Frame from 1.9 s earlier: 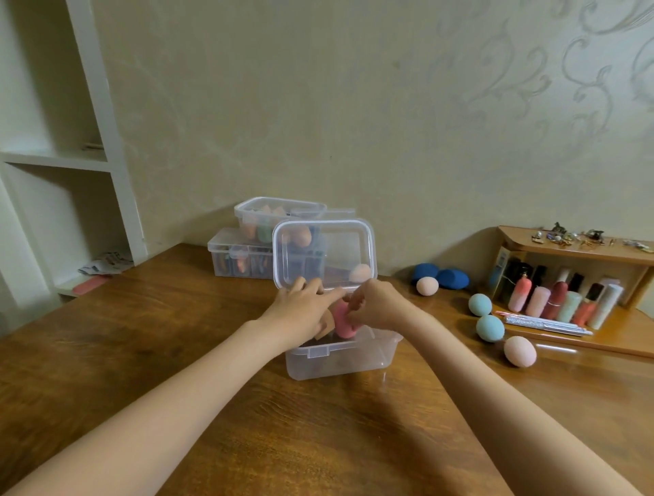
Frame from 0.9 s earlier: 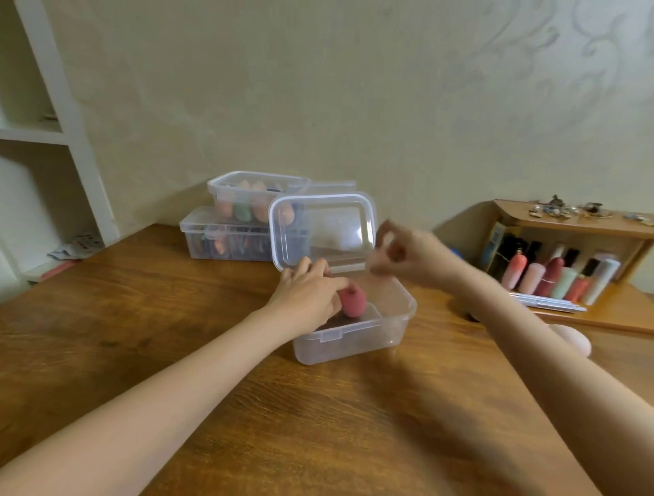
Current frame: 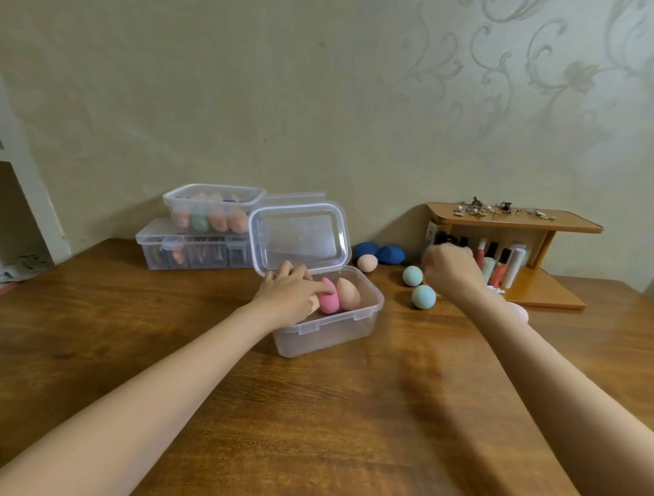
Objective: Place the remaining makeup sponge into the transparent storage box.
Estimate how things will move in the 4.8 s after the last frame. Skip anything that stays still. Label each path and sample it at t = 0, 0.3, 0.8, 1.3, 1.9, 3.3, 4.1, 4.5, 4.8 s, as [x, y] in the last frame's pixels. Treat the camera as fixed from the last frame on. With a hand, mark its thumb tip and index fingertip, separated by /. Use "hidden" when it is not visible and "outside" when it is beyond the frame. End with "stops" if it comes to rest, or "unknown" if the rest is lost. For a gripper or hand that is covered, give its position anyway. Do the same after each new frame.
pale pink makeup sponge: [518, 313] [503, 303] [476, 287] [452, 272] [319, 326] [297, 325] stops
mint green makeup sponge: [423, 297] [423, 297] [423, 297] [423, 297] [423, 297] [330, 311] [321, 308] stops
left hand: [315, 291]/[338, 279] [335, 296]/[361, 285] [338, 298]/[363, 286] [334, 297]/[360, 286] [325, 310]/[338, 281] [313, 320]/[334, 269] [322, 313]/[325, 295] stops
right hand: [430, 263]/[423, 261] [485, 311]/[495, 290] [486, 308]/[495, 294] [445, 293]/[445, 265] [316, 320]/[313, 296] [330, 320]/[335, 305] [382, 257]/[380, 247] [368, 262]/[363, 238] [369, 265]/[372, 252]

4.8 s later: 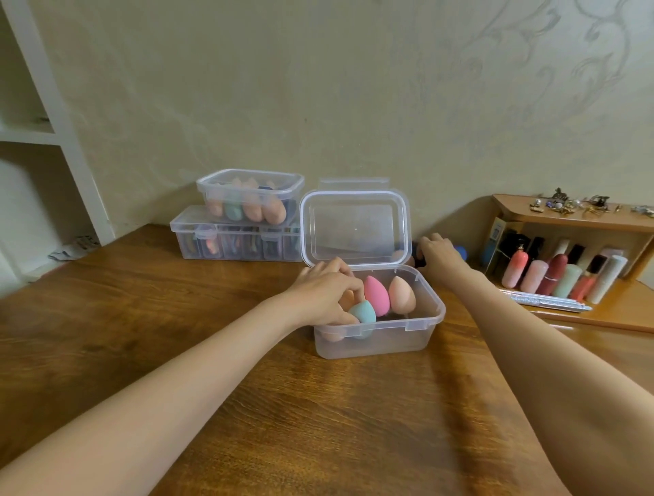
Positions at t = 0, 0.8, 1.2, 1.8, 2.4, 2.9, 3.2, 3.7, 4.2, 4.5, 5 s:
mint green makeup sponge: [474, 283] [474, 283] [474, 283] [474, 283] [474, 283] [474, 283] [474, 283] [473, 264] [366, 304] [356, 310] [346, 333]
dark blue makeup sponge: [419, 253] [390, 306] [380, 312] [401, 322] stops
peach makeup sponge: [431, 268] [431, 268] [431, 268] [432, 265] [435, 261] [436, 332] [450, 329] stops
left hand: [364, 319]/[365, 301] [353, 318]/[357, 286] [357, 315]/[380, 287] [357, 310]/[383, 288] [365, 314]/[391, 294] [372, 315]/[394, 293] [376, 316]/[397, 293] [376, 314]/[398, 296] [366, 313]/[374, 292] [354, 304]/[369, 293] [359, 295]/[364, 292]
right hand: [416, 264]/[419, 249] [391, 316]/[372, 283] [376, 314]/[377, 299] [394, 270]/[389, 268] [426, 238]/[420, 234] [407, 307]/[404, 300] [416, 277]/[412, 259] [467, 259]/[465, 245] [365, 295]/[357, 294] [354, 304]/[361, 304] [343, 312]/[350, 306]

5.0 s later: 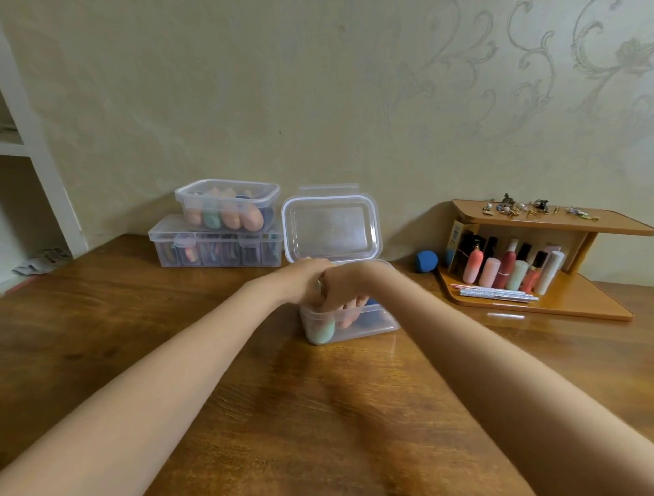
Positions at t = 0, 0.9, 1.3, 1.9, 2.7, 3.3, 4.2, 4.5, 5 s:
clear plastic box with hinged lid: [349, 314] [349, 314] [349, 314] [349, 314] [361, 311] [354, 311] [217, 169] [227, 169] [356, 180]
small clear box of sponges: [228, 206] [228, 206] [228, 206] [228, 206] [228, 206] [228, 206] [228, 206] [228, 206] [355, 224]
long clear organizer box: [217, 246] [217, 246] [217, 246] [217, 246] [217, 246] [217, 246] [217, 246] [228, 243] [343, 257]
mint green makeup sponge: [321, 327] [330, 321] [330, 321] [330, 321] [330, 321] [315, 336] [180, 175] [188, 176] [320, 187]
dark blue makeup sponge: [364, 310] [364, 310] [364, 310] [364, 310] [364, 310] [287, 235] [225, 175] [234, 177] [366, 191]
dark blue makeup sponge: [426, 261] [407, 223] [358, 301] [359, 325] [345, 330] [343, 334] [204, 177] [211, 177] [342, 190]
peach makeup sponge: [398, 309] [398, 309] [398, 309] [398, 309] [398, 309] [304, 230] [244, 180] [258, 179] [390, 193]
left hand: [333, 294]/[338, 291] [360, 295]/[371, 290] [350, 291]/[352, 287] [354, 294]/[354, 287] [333, 270]/[342, 275] [337, 320]/[338, 276] [160, 190]/[147, 174] [184, 225]/[181, 218] [304, 237]/[296, 226]
right hand: [318, 310]/[326, 305] [399, 232]/[398, 221] [358, 308]/[355, 303] [351, 311]/[356, 305] [375, 268]/[371, 272] [367, 325]/[360, 280] [235, 158]/[262, 133] [273, 220]/[281, 220] [402, 239]/[395, 246]

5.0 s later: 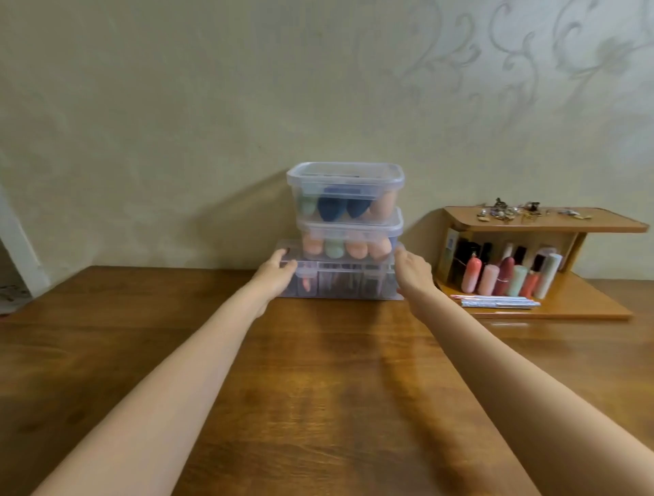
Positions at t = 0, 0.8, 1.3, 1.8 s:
clear plastic box with hinged lid: [345, 192] [402, 193] [409, 191] [413, 191]
small clear box of sponges: [349, 240] [404, 241] [413, 240] [414, 241]
long clear organizer box: [339, 277] [387, 277] stops
mint green makeup sponge: [308, 202] [368, 203] [379, 206] [382, 205]
dark blue makeup sponge: [358, 204] [417, 203] [425, 204] [429, 205]
dark blue makeup sponge: [331, 205] [392, 206] [401, 208] [404, 208]
peach makeup sponge: [383, 205] [442, 203] [448, 203] [450, 204]
left hand: [294, 257]/[285, 245] [376, 250]/[349, 229] [382, 223]/[358, 190] [388, 219]/[366, 183]
right hand: [399, 253]/[392, 260] [436, 242]/[441, 242] [455, 207]/[474, 170] [454, 227]/[464, 195]

